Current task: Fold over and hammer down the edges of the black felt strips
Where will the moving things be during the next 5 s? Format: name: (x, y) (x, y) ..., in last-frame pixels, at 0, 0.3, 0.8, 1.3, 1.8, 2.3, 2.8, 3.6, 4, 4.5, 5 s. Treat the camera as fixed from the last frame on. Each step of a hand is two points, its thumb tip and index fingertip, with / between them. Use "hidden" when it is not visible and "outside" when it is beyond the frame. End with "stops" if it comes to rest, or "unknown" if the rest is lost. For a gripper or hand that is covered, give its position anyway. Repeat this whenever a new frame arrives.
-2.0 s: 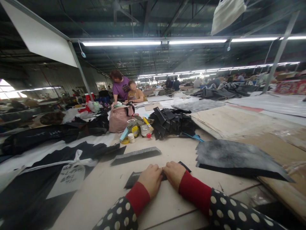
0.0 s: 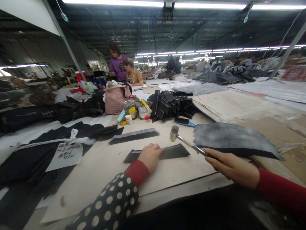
small mallet with black grip: (190, 144) (187, 155) (181, 143) (176, 148) (167, 150) (165, 144) (156, 151) (189, 138) (183, 135) (162, 126) (159, 125)
black felt strip with folded edges: (163, 153) (163, 154) (162, 153) (161, 154) (157, 155) (156, 155) (155, 156) (158, 154) (159, 153) (165, 154) (166, 155)
left hand: (158, 155)/(165, 150) (158, 155)/(164, 150) (157, 155)/(163, 152) (157, 157)/(161, 155) (155, 165)/(159, 160) (156, 167)/(159, 165) (157, 167)/(158, 167) (155, 167)/(159, 165) (158, 163)/(160, 164) (167, 149)/(166, 149) (166, 148)/(161, 149)
right hand: (206, 158)/(198, 151) (202, 166)/(193, 156) (196, 160)/(188, 147) (189, 159)/(181, 147) (181, 162)/(173, 151) (177, 159)/(170, 147) (166, 160)/(159, 151) (203, 160)/(195, 146) (194, 145)/(189, 137) (169, 129)/(165, 125) (162, 130)/(160, 132)

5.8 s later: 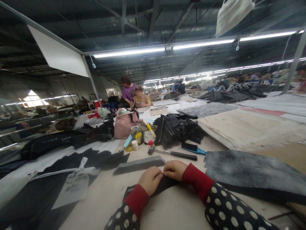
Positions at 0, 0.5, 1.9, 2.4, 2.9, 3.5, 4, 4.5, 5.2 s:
black felt strip with folded edges: (164, 183) (173, 116) hidden hidden hidden hidden hidden hidden hidden
wide black felt strip with grey glued band: hidden hidden (261, 159) (236, 163) (206, 168) (158, 205) stops
left hand: (161, 174)/(161, 179) (161, 172)/(166, 166) (223, 187)/(219, 183) (223, 187)/(220, 182) (156, 172)/(160, 169) (135, 157)/(137, 155) (151, 166)/(154, 167) (158, 171)/(157, 167) (155, 168)/(156, 169)
right hand: (166, 173)/(164, 175) (181, 112)/(182, 112) (268, 154)/(270, 161) unknown

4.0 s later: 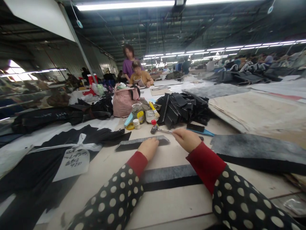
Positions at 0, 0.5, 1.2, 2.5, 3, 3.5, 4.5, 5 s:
narrow black felt strip: (142, 144) (139, 145) (139, 147) hidden (146, 178) (166, 164) (177, 179) (175, 178)
left hand: (154, 145)/(158, 146) (162, 150)/(160, 146) (159, 147)/(159, 148) unknown
right hand: (174, 134)/(173, 136) (169, 150)/(166, 150) (169, 148)/(168, 150) (154, 151)/(155, 147) (150, 187)/(151, 186) (201, 158)/(200, 159) (206, 173)/(212, 175) (206, 171)/(212, 175)

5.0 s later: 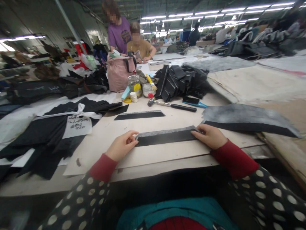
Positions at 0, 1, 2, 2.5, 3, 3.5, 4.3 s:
wide black felt strip with grey glued band: (166, 132) (166, 132) (169, 130) (172, 133) (174, 132) (163, 134) (165, 134)
narrow black felt strip: (166, 138) (165, 138) (167, 138) (167, 140) (171, 139) (193, 139) (146, 142)
left hand: (138, 141)/(140, 135) (139, 141)/(139, 134) (136, 141)/(142, 140) (164, 139)/(170, 140) (158, 142)/(164, 141) (192, 139)/(193, 140) (192, 137)/(195, 136)
right hand: (193, 132)/(198, 135) (194, 134)/(199, 136) (200, 135)/(195, 134) (171, 142)/(167, 134) (195, 140)/(191, 133) (198, 137)/(195, 135) (198, 136)/(195, 134)

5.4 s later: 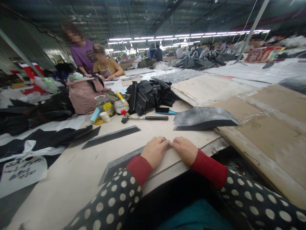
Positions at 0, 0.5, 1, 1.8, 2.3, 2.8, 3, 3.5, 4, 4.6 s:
wide black felt strip with grey glued band: (137, 154) (137, 153) (136, 153) (136, 152) (136, 151) (136, 148) (136, 148) (137, 145) (152, 141) (150, 143)
narrow black felt strip: (122, 167) (123, 166) (122, 166) (121, 163) (124, 160) (126, 157) (125, 158) (127, 153) (154, 145) (149, 147)
left hand: (166, 147)/(171, 143) (165, 149)/(171, 143) (162, 146)/(167, 147) (161, 143)/(161, 135) (159, 142)/(160, 140) (158, 137)/(159, 136) (158, 137)/(159, 136) (157, 139)/(159, 140) (149, 140)/(154, 138) (145, 141)/(150, 140)
right hand: (174, 147)/(170, 146) (174, 142)/(169, 141) (171, 144)/(163, 143) (168, 142)/(168, 141) (174, 141)/(172, 140) (164, 136)/(160, 135) (164, 136)/(161, 134) (164, 138)/(164, 139) (162, 137)/(160, 136) (155, 141)/(158, 140)

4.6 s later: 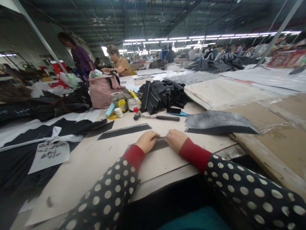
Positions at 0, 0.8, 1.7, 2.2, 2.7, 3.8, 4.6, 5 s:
wide black felt strip with grey glued band: (161, 141) (153, 143) (144, 147) (143, 148) (149, 146) (176, 173) stops
narrow black felt strip: (160, 146) (152, 148) (143, 152) (143, 152) (149, 150) (174, 174) stops
left hand: (156, 139)/(161, 138) (145, 142)/(151, 139) (135, 147)/(141, 144) (137, 149)/(140, 149) (134, 150)/(137, 141) (149, 142)/(152, 140) (147, 142)/(153, 142) (146, 137)/(151, 136)
right hand: (166, 140)/(169, 140) (159, 142)/(161, 142) (152, 145)/(146, 144) (146, 147)/(146, 149) (168, 148)/(164, 143) (157, 140)/(154, 138) (158, 140)/(154, 141) (158, 141)/(154, 141)

